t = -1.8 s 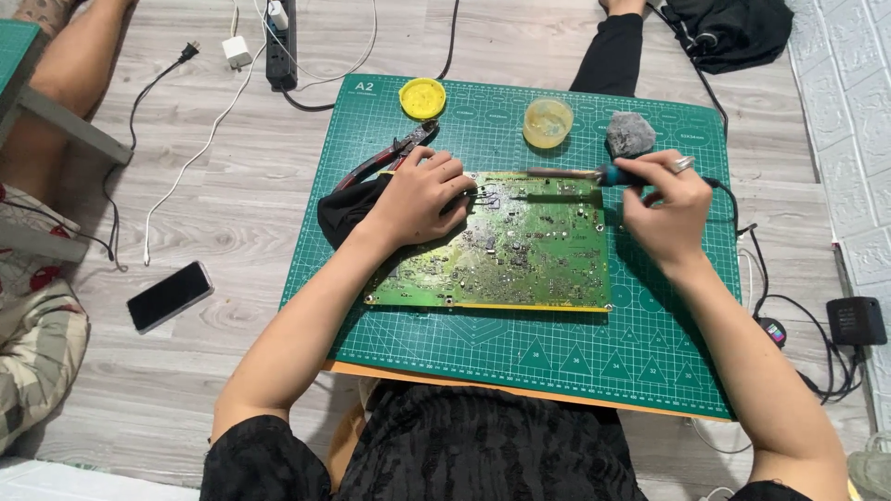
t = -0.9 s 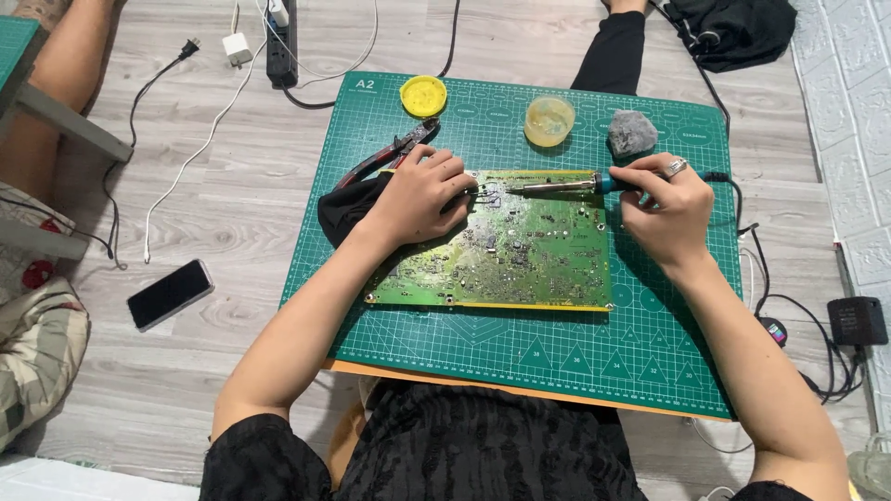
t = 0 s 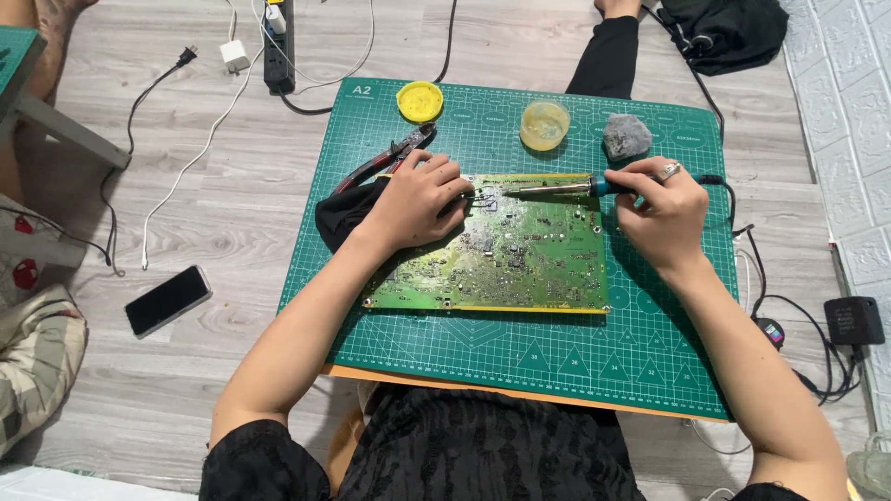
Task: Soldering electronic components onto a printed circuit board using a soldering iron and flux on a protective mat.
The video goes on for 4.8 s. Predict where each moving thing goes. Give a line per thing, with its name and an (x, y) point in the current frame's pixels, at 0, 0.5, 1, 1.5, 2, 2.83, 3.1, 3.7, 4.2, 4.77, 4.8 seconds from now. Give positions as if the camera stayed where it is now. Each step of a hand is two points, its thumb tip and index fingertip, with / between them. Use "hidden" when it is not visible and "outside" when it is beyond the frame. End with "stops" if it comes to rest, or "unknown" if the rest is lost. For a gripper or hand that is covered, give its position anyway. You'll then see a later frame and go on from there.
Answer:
soldering iron with teal handle: (596, 185) (596, 185) (595, 183) (591, 183) (601, 178) (614, 178) (614, 179) (590, 184) (596, 182) (592, 185) (591, 187)
curved metal tweezers: (471, 198) (471, 196) (471, 196) (469, 196) (468, 195) (469, 197) (470, 196) (453, 179) (458, 183) stops
left hand: (465, 199)/(464, 190) (466, 202)/(464, 189) (464, 200)/(463, 190) (463, 201)/(463, 189) (463, 201)/(460, 191) (462, 202)/(466, 187) (462, 202)/(467, 188) (458, 179)/(458, 172) (459, 184)/(459, 175) stops
right hand: (630, 184)/(608, 173) (627, 183)/(606, 173) (626, 182)/(605, 170) (626, 184)/(603, 174) (635, 179)/(611, 168) (647, 177)/(629, 165) (649, 175)/(629, 166) (623, 185)/(600, 174) (631, 181)/(605, 170) (624, 184)/(600, 174) (625, 185)/(599, 176)

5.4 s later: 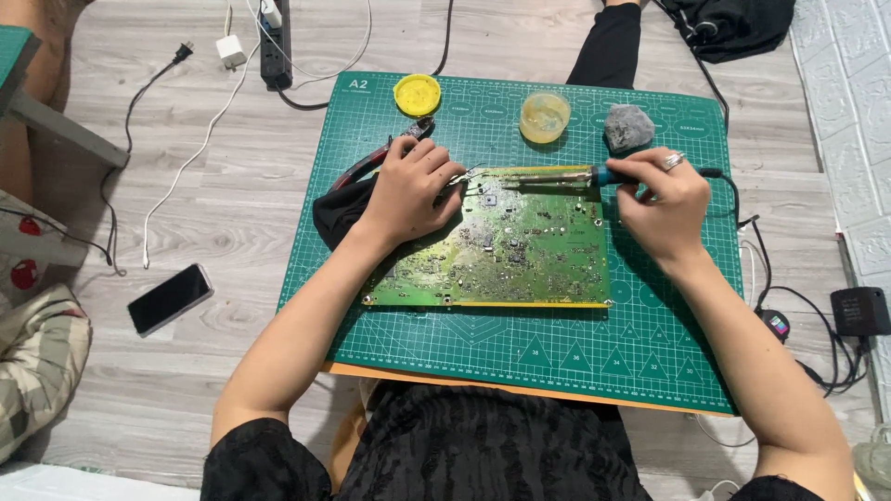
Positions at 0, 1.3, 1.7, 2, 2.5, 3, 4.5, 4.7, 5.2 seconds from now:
soldering iron with teal handle: (599, 175) (632, 194) (628, 179) (628, 179) (626, 179) (629, 175) (570, 183) stops
curved metal tweezers: (459, 178) (454, 150) (427, 132) (414, 133) (401, 127) (403, 131) (432, 137) (435, 140) (437, 142)
green printed circuit board: (491, 237) (496, 234) (494, 235) (492, 236) (494, 237) (505, 235) (514, 247) stops
left hand: (460, 182)/(459, 172) (446, 158)/(446, 151) (421, 146)/(420, 140) (408, 145)/(406, 139) (396, 134)/(400, 135) (396, 135)/(405, 134) (423, 152)/(434, 155) (427, 153)/(435, 155) (431, 154)/(437, 156)
right hand: (632, 175)/(610, 163) (652, 172)/(619, 187) (655, 161)/(621, 164) (653, 162)/(621, 163) (653, 162)/(621, 159) (654, 159)/(624, 156) (609, 180)/(575, 164) (603, 181)/(570, 176) (598, 180)/(572, 173)

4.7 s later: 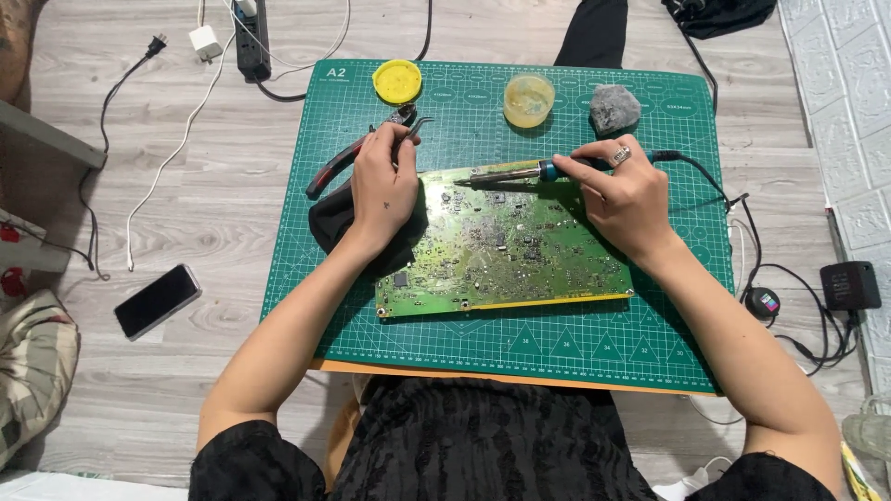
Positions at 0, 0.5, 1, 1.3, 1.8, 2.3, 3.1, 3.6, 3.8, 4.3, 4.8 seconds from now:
soldering iron with teal handle: (553, 170) (554, 167) (572, 156) (593, 146) stops
curved metal tweezers: (415, 128) (417, 130) (420, 131) (437, 168) (455, 175) (457, 176) (457, 175) (456, 176) (456, 174) stops
left hand: (407, 142)/(416, 144) (411, 143)/(418, 145) (418, 145)/(420, 146) (445, 167)/(440, 162) (451, 171)/(447, 174) (453, 173)/(448, 178) (451, 173)/(446, 177) (450, 173)/(445, 179) (449, 175)/(447, 181) (449, 175)/(455, 169) (454, 176)/(456, 170)
right hand: (590, 164)/(556, 160) (586, 164)/(558, 157) (606, 156)/(574, 144) (629, 150)/(601, 134) (632, 147)/(604, 132) stops

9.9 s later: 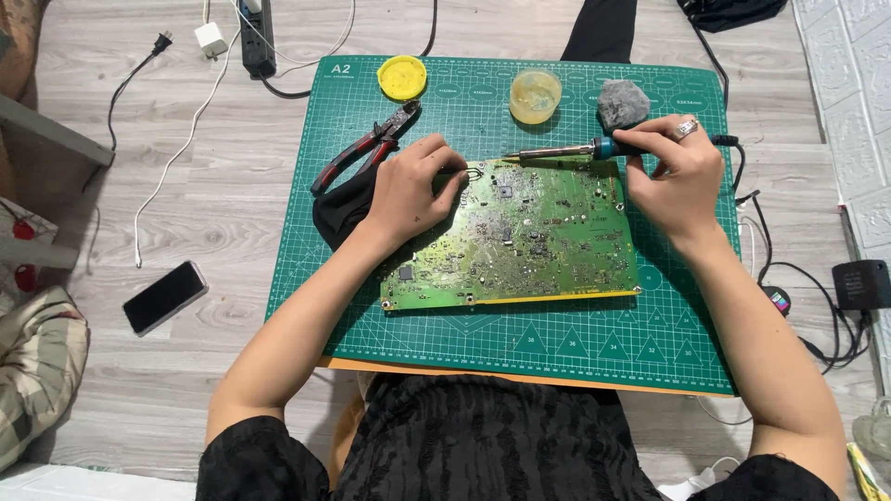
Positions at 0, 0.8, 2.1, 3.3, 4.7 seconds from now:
soldering iron with teal handle: (603, 146) (593, 157) (561, 160) (564, 153) (579, 157)
curved metal tweezers: (465, 171) (463, 175) (435, 140) (437, 141) (447, 157)
left hand: (461, 173)/(460, 169) (466, 169)/(460, 175) (440, 146)/(435, 139) (438, 147)/(434, 140) (453, 162)/(448, 156)
right hand: (638, 147)/(615, 133) (631, 158)/(604, 144) (590, 156)/(572, 151) (597, 156)/(572, 143) (626, 148)/(590, 149)

